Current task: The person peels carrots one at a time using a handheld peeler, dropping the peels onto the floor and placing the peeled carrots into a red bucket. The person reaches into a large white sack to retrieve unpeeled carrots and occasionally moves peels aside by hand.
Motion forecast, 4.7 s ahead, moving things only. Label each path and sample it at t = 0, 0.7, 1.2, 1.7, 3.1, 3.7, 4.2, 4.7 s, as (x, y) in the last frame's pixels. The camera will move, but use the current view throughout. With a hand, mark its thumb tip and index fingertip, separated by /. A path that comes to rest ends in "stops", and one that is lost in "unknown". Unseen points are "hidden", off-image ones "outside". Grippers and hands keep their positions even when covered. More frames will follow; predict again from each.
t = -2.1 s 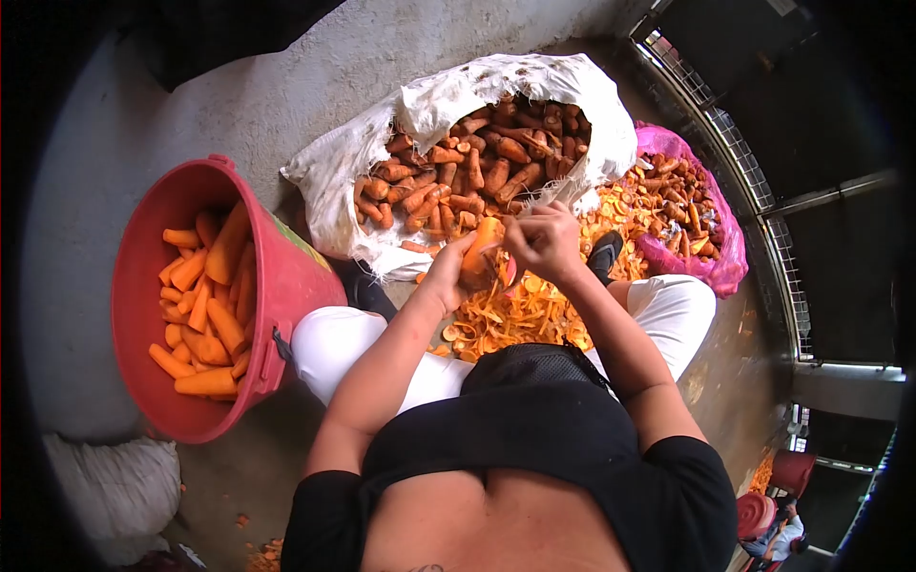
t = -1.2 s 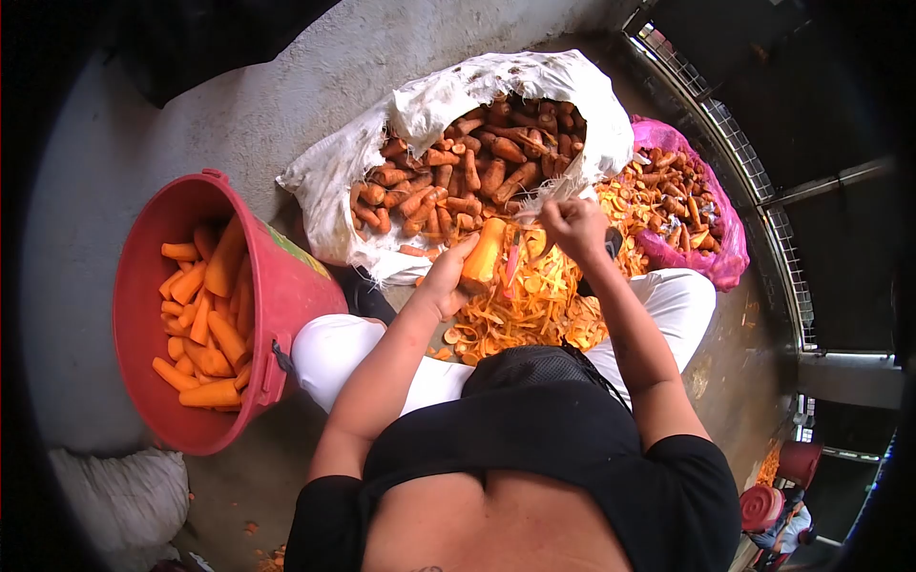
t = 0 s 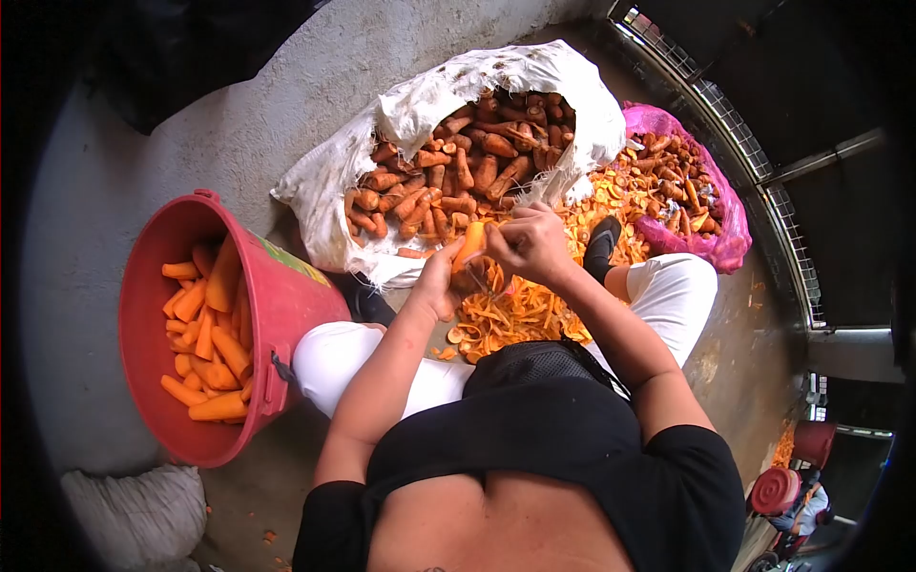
metal Y-shaped peeler: (490, 269) (549, 194) (485, 269) (538, 228) (501, 236) (482, 270) (549, 188) (549, 190)
left hand: (460, 238)/(479, 242) (462, 230)/(493, 241) (460, 233)/(482, 239) (463, 232)/(490, 237) (462, 238)/(484, 244) (460, 233)/(483, 240) (469, 234)/(497, 240) (468, 233)/(491, 244)
right hand: (490, 230)/(505, 246) (565, 172)/(569, 198) (485, 228)/(501, 245) (548, 188)/(547, 217) (500, 193)/(504, 217) (485, 231)/(504, 244) (562, 162)/(573, 184) (561, 161)/(574, 187)

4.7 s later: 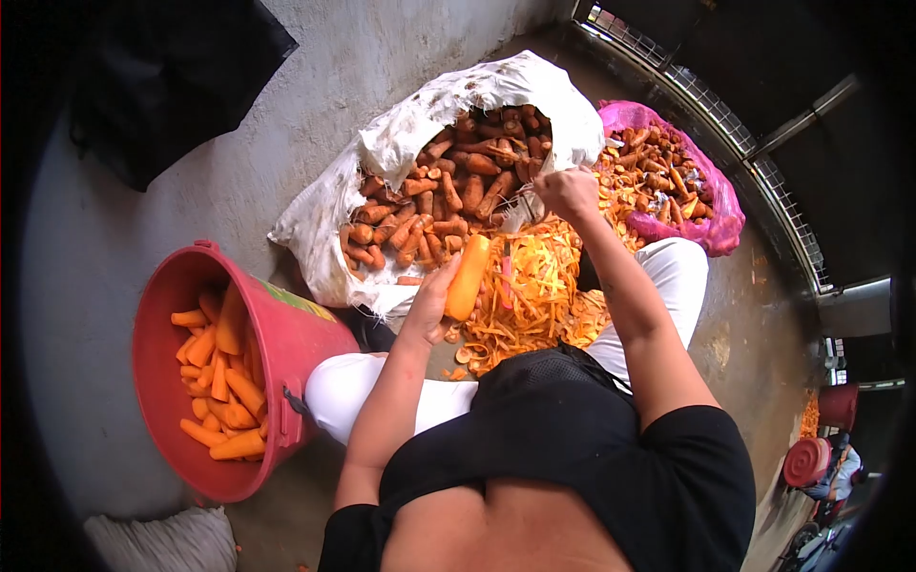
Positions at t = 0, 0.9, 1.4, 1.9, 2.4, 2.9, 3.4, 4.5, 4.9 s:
thick orange carrot: (467, 277) (466, 275) (457, 273) (467, 278) (461, 274) (467, 273) (463, 271) (462, 264) (451, 260)
metal Y-shaped peeler: (530, 202) (508, 213) (471, 292) (512, 206) (473, 290) (534, 201) (473, 287) (543, 221) (497, 278)
left hand: (453, 255)/(478, 262) (453, 257)/(481, 262) (445, 261)/(462, 263) (453, 259)/(482, 265) (453, 258)/(470, 263) (457, 255)/(483, 259) (453, 256)/(471, 259) (463, 251)/(467, 247) (466, 245)/(450, 243)
right hand: (536, 171)/(553, 195) (515, 179)/(527, 200) (471, 250)/(489, 264) (516, 180)/(532, 197) (474, 251)/(493, 261) (547, 177)/(551, 199) (472, 248)/(495, 260) (540, 202)/(554, 229) (509, 291)/(520, 289)

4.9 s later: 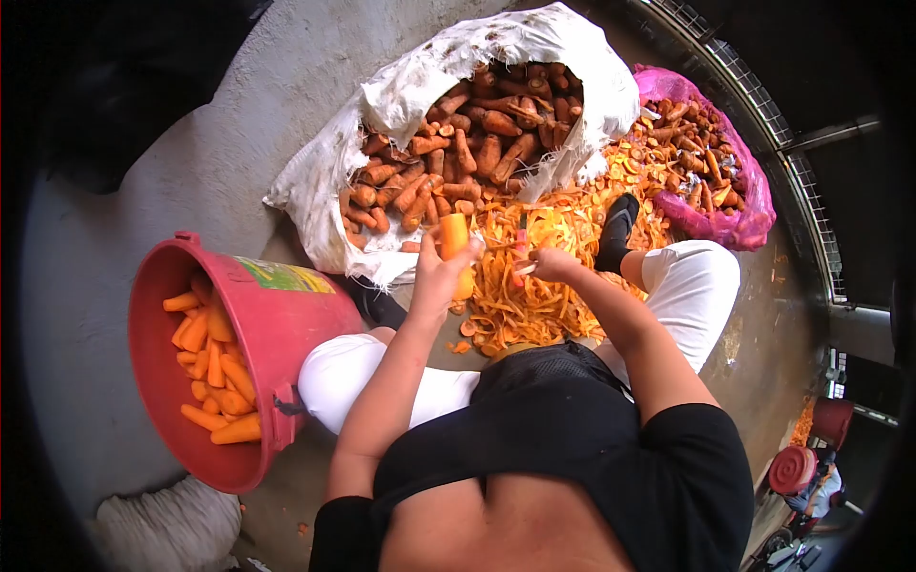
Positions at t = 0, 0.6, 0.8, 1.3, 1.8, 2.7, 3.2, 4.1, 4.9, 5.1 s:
thick orange carrot: (457, 255) (460, 233) (458, 228) (452, 250) (436, 268) (435, 251) (430, 249) (429, 243) (431, 255) (429, 254)
metal Y-shaped peeler: (510, 257) (514, 259) (528, 254) (571, 249) (508, 225) (550, 231) (518, 272) (508, 272) stops
red-handled knife: (521, 243) (521, 231) (535, 235) (558, 215) (477, 197) (520, 200) (485, 249) (480, 247) (477, 250) (472, 250)
left hand: (475, 241)/(457, 232) (469, 212)/(452, 214) (457, 206)/(445, 209) (414, 228)/(439, 229) (435, 289)/(441, 265) (457, 261)/(429, 233) (434, 264)/(422, 236) (420, 260)/(412, 239) (428, 271)/(416, 254) (425, 270)/(414, 255)
right hand: (521, 273)/(533, 270) (520, 274)/(529, 254) (535, 264)/(538, 242) (560, 242)/(560, 218) (480, 233)/(477, 221) (531, 235)/(524, 238) (495, 272)/(497, 255) (492, 275)/(500, 257) (488, 275)/(495, 258) (485, 279)/(494, 264)

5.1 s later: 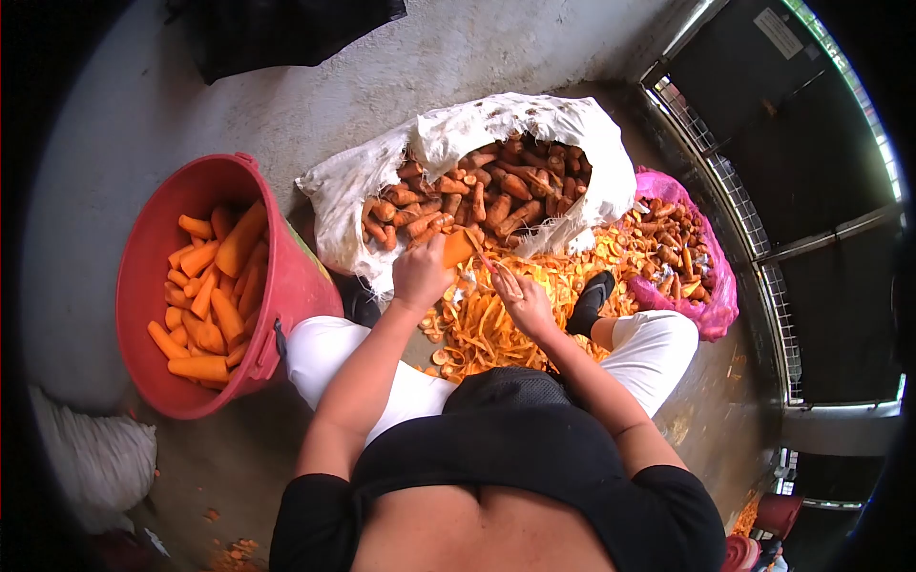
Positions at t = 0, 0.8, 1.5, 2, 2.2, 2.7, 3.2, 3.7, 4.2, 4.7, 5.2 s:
thick orange carrot: (454, 250) (458, 261) (474, 297) (464, 263) (454, 261) (458, 264) (463, 268) (471, 273) (467, 275) (469, 282) (468, 290)
metal Y-shaped peeler: (507, 283) (514, 288) (544, 297) (552, 291) (546, 290) (516, 306) (509, 308) (543, 292) (536, 280) (554, 280) (514, 267)
red-handled knife: (485, 259) (485, 267) (527, 287) (537, 270) (529, 274) (488, 281) (478, 280) (521, 269) (525, 267) (522, 297) (522, 297)
left hand: (446, 262)/(442, 247) (464, 283)/(461, 268) (476, 330)/(486, 312) (482, 280)/(466, 250) (459, 280)/(446, 254) (461, 277)/(452, 260) (474, 277)/(461, 266) (475, 287)/(463, 268) (485, 284)/(457, 265) (468, 241)/(485, 268) (468, 251)/(483, 280)
right hand: (493, 279)/(499, 276) (500, 285)/(503, 281) (535, 293)/(540, 301) (548, 283)/(540, 294) (535, 283)/(528, 278) (505, 300)/(513, 299) (500, 301)/(506, 296) (532, 285)/(531, 275) (526, 278)/(528, 279) (546, 280)/(562, 285) (523, 256)/(524, 265)

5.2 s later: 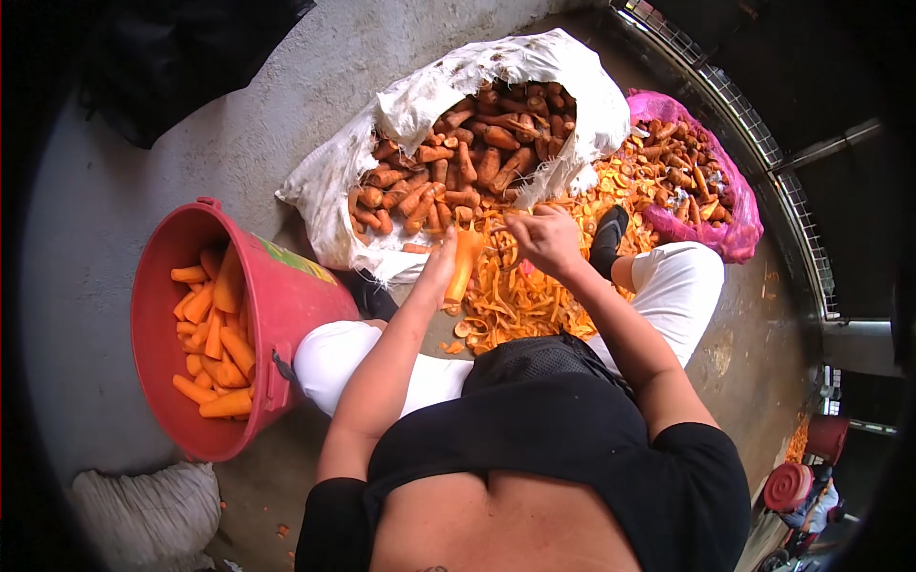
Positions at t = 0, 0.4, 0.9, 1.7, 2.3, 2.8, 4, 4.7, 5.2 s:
thick orange carrot: (461, 266) (426, 254) hidden hidden hidden hidden (234, 329) stops
metal Y-shaped peeler: (501, 233) (588, 215) (516, 239) (434, 245) (448, 216) (535, 188) (505, 197) (555, 261) (561, 250)
red-handled knife: (527, 263) (527, 263) (527, 263) (527, 263) (527, 263) (527, 263) (496, 191) (548, 253) (538, 263)
tapered carrot: (418, 249) (418, 249) (418, 249) (418, 249) (425, 230) (459, 214) (445, 180) (431, 168) (425, 166)
left hand: (450, 225)/(475, 251) (397, 207)/(438, 218) (168, 252)/(154, 248) (321, 163)/(335, 160) (374, 179)/(369, 170) (448, 232)/(440, 215) (434, 196)/(430, 170) (441, 179)/(427, 166) (447, 175)/(430, 169)
right hand: (507, 220)/(512, 228) (583, 214)/(591, 213) (514, 254)/(531, 245) (439, 245)/(442, 246) (443, 224)/(447, 237) (526, 194)/(530, 203) (489, 198)/(488, 202) (545, 255)/(553, 259) (549, 253)/(567, 247)

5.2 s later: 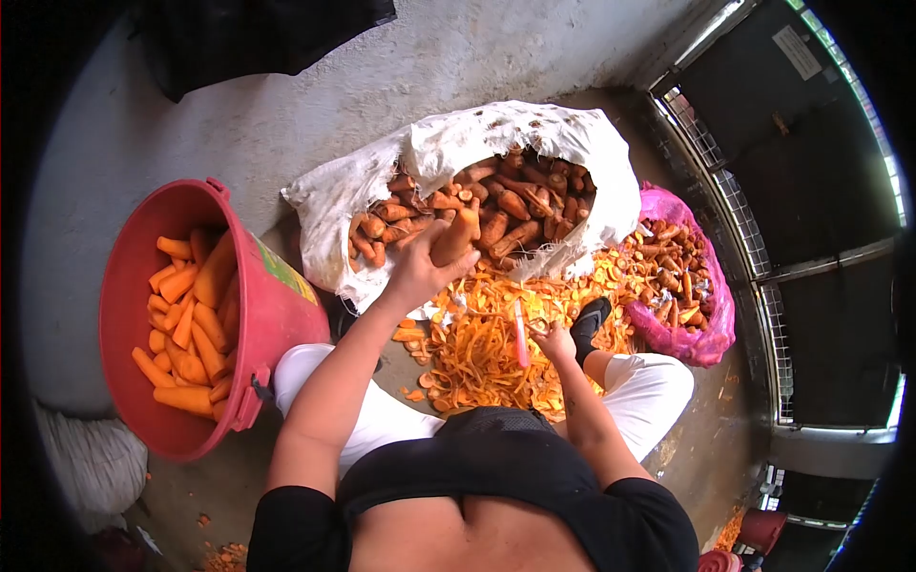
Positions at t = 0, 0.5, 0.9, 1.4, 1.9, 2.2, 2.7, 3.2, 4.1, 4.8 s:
metal Y-shaped peeler: (544, 332) (507, 263) (461, 301) (454, 312) (514, 266) (520, 268) (448, 322) (465, 320) (457, 318) (542, 262)
tapered carrot: (454, 239) (442, 266) (444, 290) (442, 298) (460, 326) (450, 299) (447, 305) (450, 314) (452, 300) (465, 310)
left hand: (474, 256)/(457, 243) (445, 238)/(461, 252) (443, 264)/(461, 269) (441, 269)/(455, 282) (463, 295)/(485, 308) (444, 269)/(470, 280) (441, 277)/(457, 289) (452, 276)/(471, 292) (447, 278)/(462, 286) (462, 286)/(483, 303)
right hand: (532, 333)/(550, 330) (522, 261)/(514, 255) (472, 261)/(487, 280) (458, 267)/(480, 292) (515, 237)/(528, 256) (540, 235)/(534, 257) (462, 276)/(481, 305) (477, 263)/(486, 289) (468, 273)/(486, 299) (559, 236)/(566, 258)

